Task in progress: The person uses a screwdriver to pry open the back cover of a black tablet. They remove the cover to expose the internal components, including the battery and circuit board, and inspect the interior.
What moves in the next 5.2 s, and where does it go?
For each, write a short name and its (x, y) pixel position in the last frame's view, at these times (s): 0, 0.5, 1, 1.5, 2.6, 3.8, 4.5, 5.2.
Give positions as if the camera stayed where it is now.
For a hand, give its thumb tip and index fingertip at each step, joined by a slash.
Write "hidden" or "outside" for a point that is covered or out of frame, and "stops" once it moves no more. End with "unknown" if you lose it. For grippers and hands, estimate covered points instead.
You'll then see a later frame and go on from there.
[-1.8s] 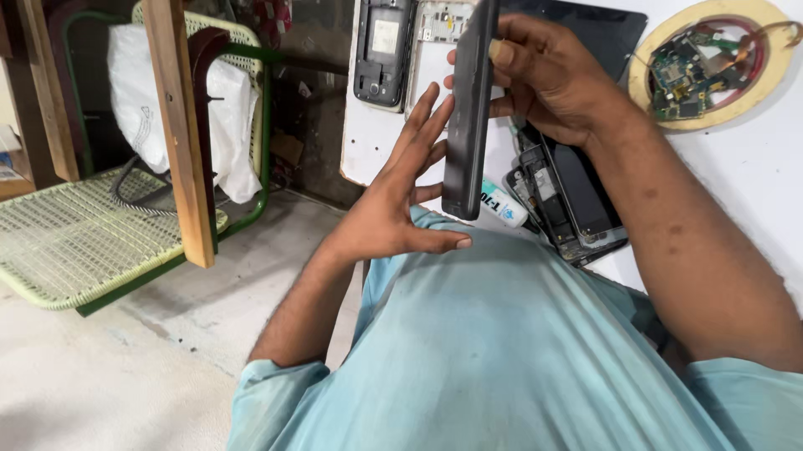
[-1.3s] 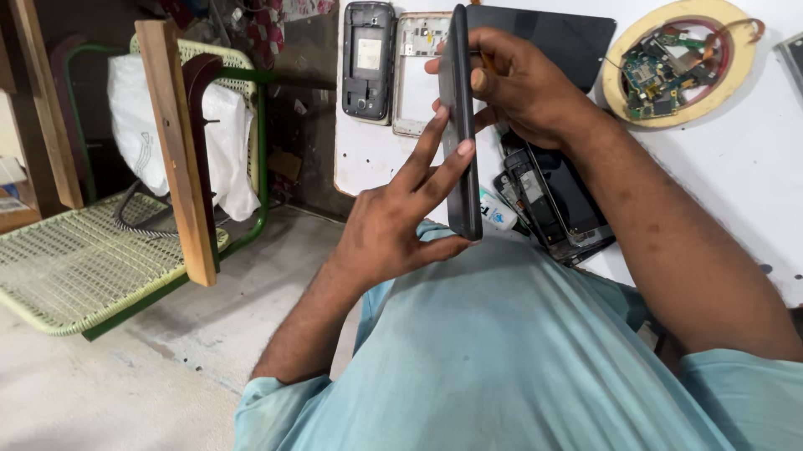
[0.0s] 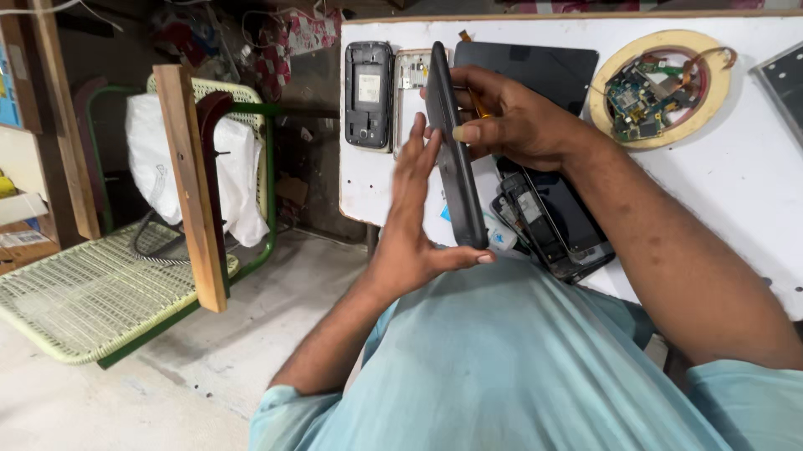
black tablet: (454, 148) (435, 137) (394, 120) (392, 120) (405, 144) outside outside outside
small orange screwdriver: (477, 104) (473, 106) (454, 136) (455, 141) (495, 30) outside (576, 3) (709, 196)
left hand: (492, 263)/(432, 131) (448, 187)/(400, 119) (424, 158)/(363, 117) (430, 159)/(361, 117) (382, 197)/(417, 116) outside outside (393, 9)/outside
right hand: (464, 139)/(434, 82) (453, 151)/(439, 62) (457, 205)/(411, 108) (459, 206)/(407, 120) (489, 80)/(461, 46) (494, 72)/(511, 59) (610, 51)/(579, 60) (714, 197)/(736, 154)

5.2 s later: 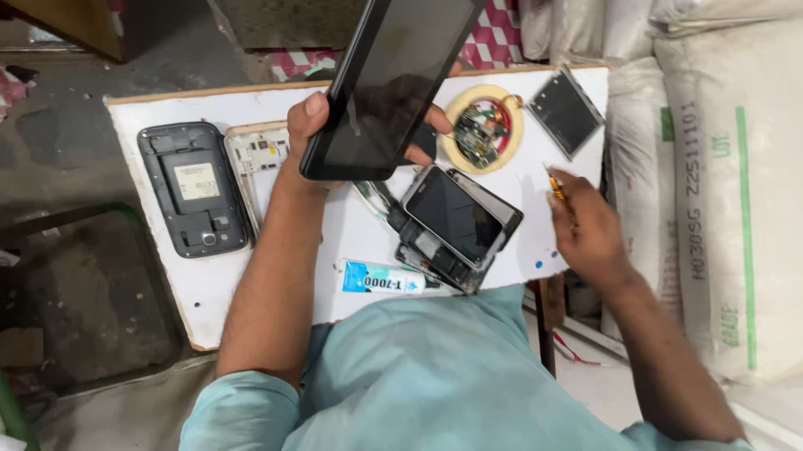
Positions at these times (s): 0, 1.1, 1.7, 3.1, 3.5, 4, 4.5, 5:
black tablet: (389, 78) (467, 150) (502, 157) (479, 229) (473, 258) (456, 275) (461, 272) (466, 268)
small orange screwdriver: (560, 195) (515, 210) stops
left hand: (309, 94)/(422, 62) (420, 192)/(486, 116) (464, 232)/(486, 109) (478, 167)/(525, 219) (486, 184)/(527, 244) (514, 192)/(543, 242) (528, 206)/(553, 252) (529, 203)/(548, 253)
right hand: (554, 194)/(557, 164) (545, 189)/(554, 159) (534, 152)/(537, 118) (508, 187)/(549, 141) (519, 210)/(536, 190) (508, 246)/(521, 234) (505, 267)/(529, 214) (468, 81)/(460, 69)

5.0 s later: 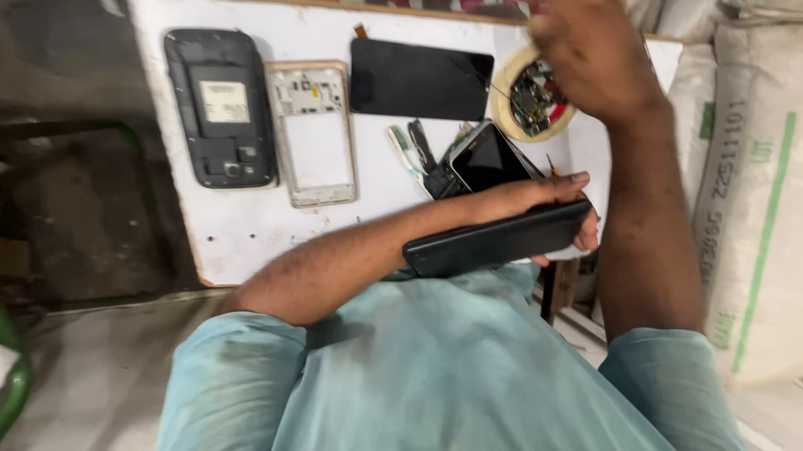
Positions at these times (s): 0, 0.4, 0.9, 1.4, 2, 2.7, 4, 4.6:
black tablet: (499, 241) (497, 230) (492, 189) (478, 197) (485, 243) (506, 244) (516, 243) (516, 242)
left hand: (583, 182)/(590, 237) (594, 155)/(591, 223) (576, 94)/(586, 161) (566, 107)/(571, 177) (575, 170)/(574, 181) (574, 124)/(560, 159) (565, 126)/(540, 155) (570, 134)/(554, 152)
right hand: (540, 34)/(534, 19) (464, 60)/(486, 17) (466, 53)/(490, 22) (620, 93)/(617, 71) (528, 223)/(576, 162) (538, 232)/(592, 157) (540, 258)/(599, 163) (548, 243)/(598, 164)

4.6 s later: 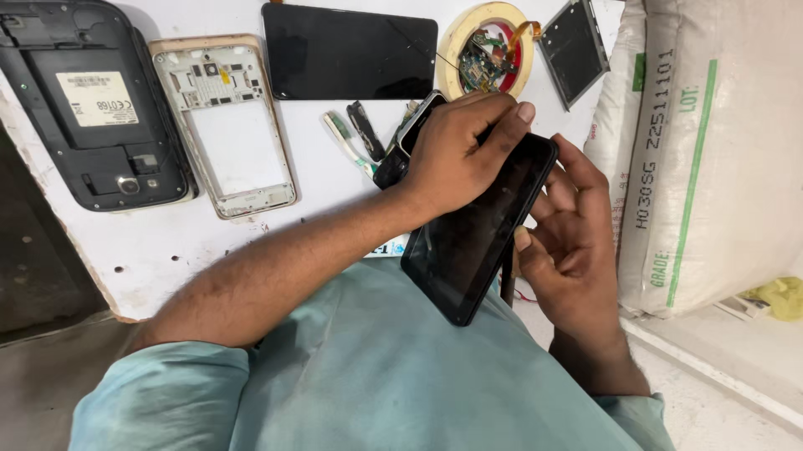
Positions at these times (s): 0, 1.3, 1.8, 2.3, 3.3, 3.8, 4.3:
left hand: (530, 108)/(512, 127) (521, 116)/(506, 129) (524, 119)/(511, 130) (529, 127)/(511, 140) (536, 130)/(514, 145) (531, 124)/(511, 142) (528, 118)/(503, 140)
right hand: (515, 229)/(560, 140) (516, 198)/(541, 139) (525, 195)/(542, 143) (535, 185)/(544, 153) (549, 192)/(555, 174) (655, 233)/(665, 223) (648, 237)/(649, 229)

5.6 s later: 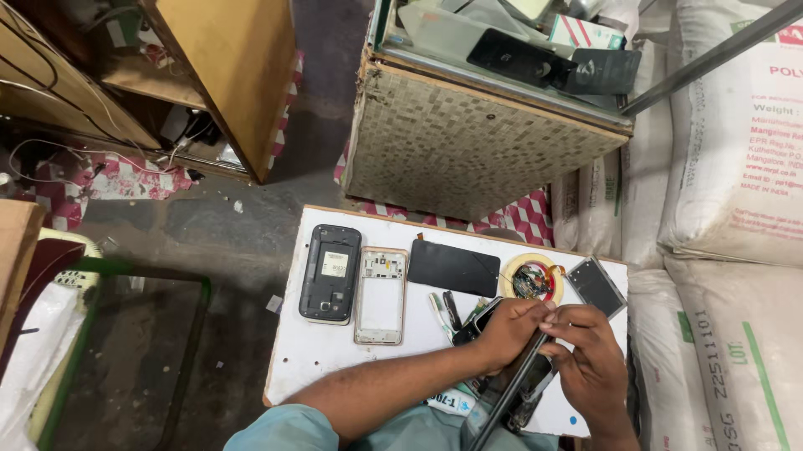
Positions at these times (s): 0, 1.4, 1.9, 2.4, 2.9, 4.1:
black tablet: (509, 388) (517, 411) (518, 419) (526, 423) (532, 398) (582, 390)
left hand: (550, 306)/(555, 326) (564, 352)/(568, 365) (569, 359)/(575, 371) (589, 374)/(594, 380) (581, 388)/(586, 362) (585, 431)/(604, 359)
right hand: (537, 349)/(546, 327) (594, 364)/(603, 336) (625, 379)/(612, 349) (651, 378)/(635, 347) (673, 360)/(652, 335) (758, 433)/(683, 358)

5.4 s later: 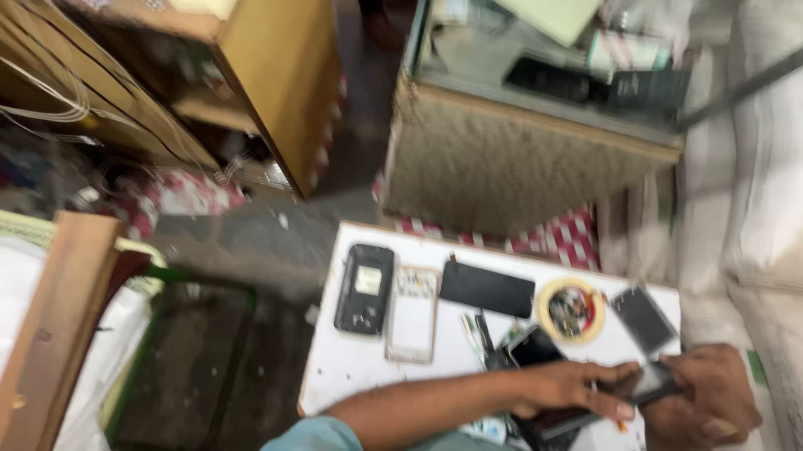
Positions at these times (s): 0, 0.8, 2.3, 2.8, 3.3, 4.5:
black tablet: (600, 405) (576, 407) (606, 366) (604, 372) (548, 303) (569, 324)
left hand: (627, 414)/(637, 380) (614, 394)/(625, 376) (608, 426)/(588, 297) (615, 430)/(576, 295) (571, 318)/(518, 248) (596, 414)/(588, 297)
right hand: (710, 409)/(671, 359) (634, 409)/(628, 353) (685, 383)/(668, 327) (681, 384)/(657, 327) (558, 402)/(569, 343) (614, 436)/(611, 388)

